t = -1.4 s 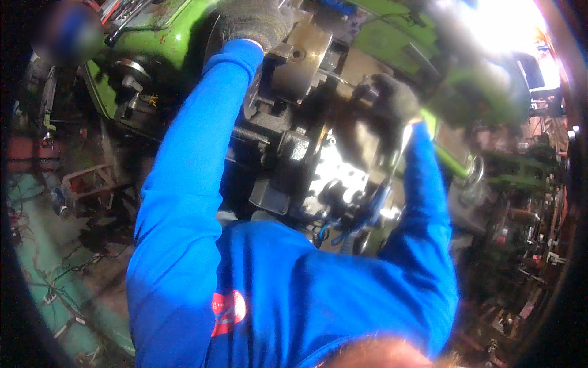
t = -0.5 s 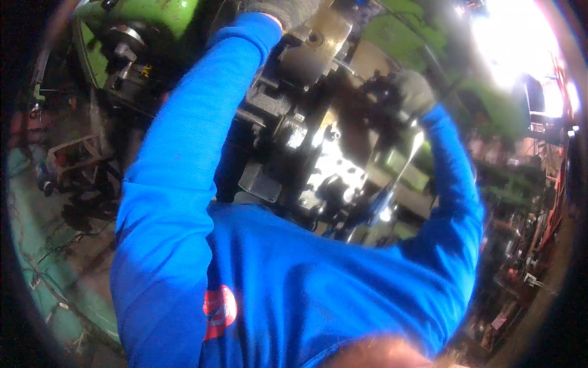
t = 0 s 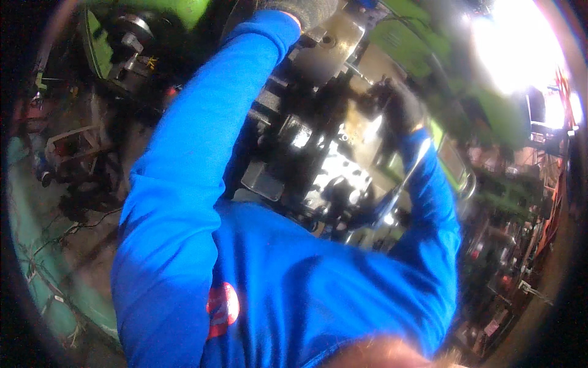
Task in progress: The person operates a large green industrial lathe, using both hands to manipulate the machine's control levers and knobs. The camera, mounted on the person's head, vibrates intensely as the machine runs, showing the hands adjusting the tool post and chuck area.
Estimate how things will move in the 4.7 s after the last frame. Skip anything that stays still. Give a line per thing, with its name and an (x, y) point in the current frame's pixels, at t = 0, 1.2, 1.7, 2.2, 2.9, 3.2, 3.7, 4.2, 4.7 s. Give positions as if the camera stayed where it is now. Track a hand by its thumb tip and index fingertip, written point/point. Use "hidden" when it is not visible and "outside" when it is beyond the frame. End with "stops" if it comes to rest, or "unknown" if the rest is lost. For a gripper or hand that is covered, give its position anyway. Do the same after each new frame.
left hand: outside outside outside outside outside outside (330, 132)/(339, 107) (287, 203)/(294, 196) (248, 213)/(262, 209)
right hand: (386, 83)/(381, 80) (390, 94)/(388, 82) (380, 91)/(382, 87) (384, 92)/(385, 83) (385, 100)/(385, 91) (410, 106)/(419, 94) (435, 256)/(438, 244) (356, 203)/(368, 182) (320, 241)/(328, 230)

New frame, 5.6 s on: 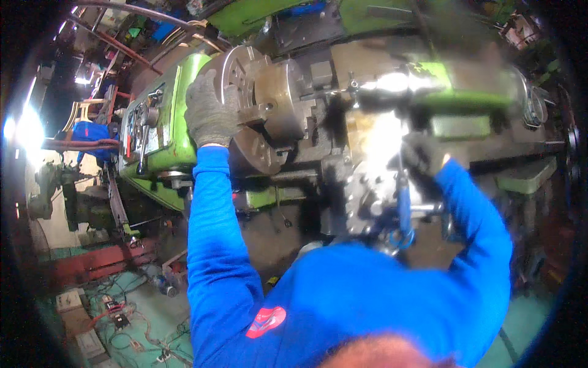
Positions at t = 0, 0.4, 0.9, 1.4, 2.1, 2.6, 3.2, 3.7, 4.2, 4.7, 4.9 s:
thin metal rod tool: hidden (371, 75) (370, 74) (370, 78) (383, 79) (380, 80) (381, 79) (387, 66) (393, 50) (401, 31) (390, 42)
left hand: (233, 88)/(213, 71) (232, 87)/(215, 72) (229, 89)/(213, 73) (232, 89)/(217, 75) (231, 83)/(216, 67) (229, 84)/(214, 69) (229, 83)/(214, 70) (229, 82)/(213, 69) (237, 73)/(230, 55) (263, 107)/(257, 94) (336, 133)/(335, 121)
right hand: (406, 150)/(402, 153) (363, 115)/(361, 113) (358, 110)/(358, 102) (368, 93)/(357, 89) (367, 107)/(360, 98) (368, 99)/(358, 92) (368, 95)/(359, 89) (361, 106)/(363, 93) (408, 135)/(407, 139) (418, 57)/(423, 50) (410, 62)/(417, 53)

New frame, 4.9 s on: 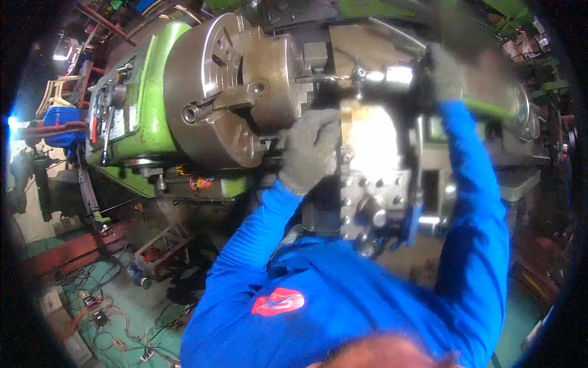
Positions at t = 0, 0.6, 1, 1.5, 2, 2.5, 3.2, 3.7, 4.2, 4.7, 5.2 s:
thin metal rod tool: (401, 33) (408, 35) (408, 36) (408, 34) (408, 35) (410, 35) (410, 30) (476, 128) (423, 123) hidden hidden
left hand: (335, 128)/(334, 114) (355, 96)/(354, 81) (344, 95)/(348, 81) (352, 96)/(351, 86) (347, 96)/(348, 91) (344, 87)/(347, 86) (341, 128)/(338, 112) (344, 81)/(339, 69) (337, 81)/(334, 77) (331, 84)/(327, 81) (326, 83)/(326, 80)
right hand: (420, 58)/(428, 50) (430, 60)/(437, 55) (430, 60)/(437, 56) (428, 57)/(437, 56) (430, 57)/(437, 57) (430, 55)/(438, 52) (432, 50)/(438, 43) (445, 140)/(444, 131) (391, 142)/(387, 143) (348, 111)/(345, 110) (346, 103)/(344, 104)

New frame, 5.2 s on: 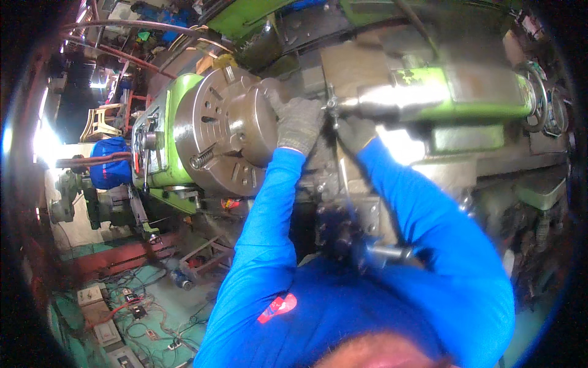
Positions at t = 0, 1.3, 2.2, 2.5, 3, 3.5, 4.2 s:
left hand: (314, 114)/(315, 110) (315, 114)/(316, 113) (320, 104)/(319, 99) (324, 141)/(324, 131) (328, 110)/(328, 103) (337, 117)/(330, 103) (326, 130)/(322, 124)
right hand: (340, 127)/(342, 127) (335, 126)/(340, 127) (332, 122)/(340, 113) (337, 123)/(342, 122) (331, 121)/(343, 110) (328, 125)/(345, 110) (333, 122)/(346, 115)

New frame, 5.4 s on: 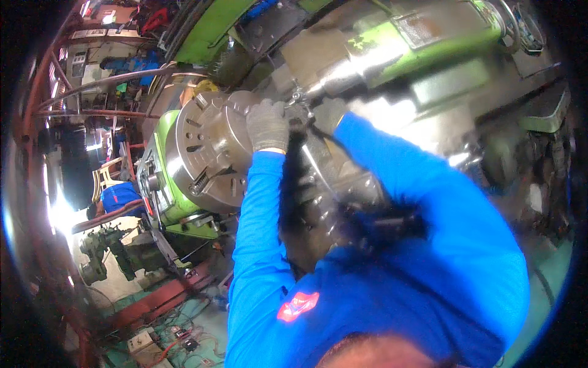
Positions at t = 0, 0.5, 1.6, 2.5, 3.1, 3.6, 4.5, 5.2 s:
thin metal rod tool: hidden hidden hidden hidden (285, 93) (317, 97) (429, 126) outside
left hand: (283, 112)/(281, 110) (282, 114)/(280, 109) (282, 113)/(281, 109) (284, 113)/(282, 109) (286, 110)/(282, 109) (284, 110)/(282, 110) (288, 106)/(286, 107) (327, 138)/(328, 128)
right hand: (316, 122)/(321, 117) (312, 122)/(318, 119) (315, 123)/(320, 117) (317, 118)/(317, 113) (315, 117)/(317, 112) (316, 116)/(318, 111) (450, 147)/(439, 139) (402, 11)/outside

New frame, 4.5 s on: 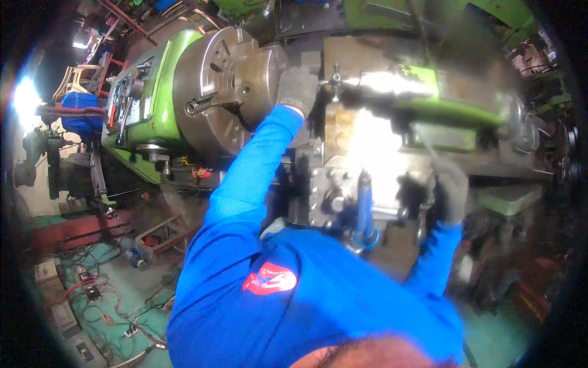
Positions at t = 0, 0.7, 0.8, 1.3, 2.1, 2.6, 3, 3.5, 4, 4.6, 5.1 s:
thin metal rod tool: (432, 153) (458, 59) (443, 57) (438, 55) stops
left hand: (312, 84)/(308, 85) (332, 128)/(336, 120) (334, 119)/(337, 110) (353, 106)/(351, 106) (356, 102)/(350, 100) (348, 103)/(348, 100) (356, 97)/(354, 97) (356, 100)/(351, 97) (354, 93)/(351, 95) (356, 100)/(353, 99) (355, 102)/(350, 103)
right hand: (442, 173)/(434, 165) (446, 70)/(450, 62) (436, 66)/(442, 59) (436, 73)/(441, 64) stops

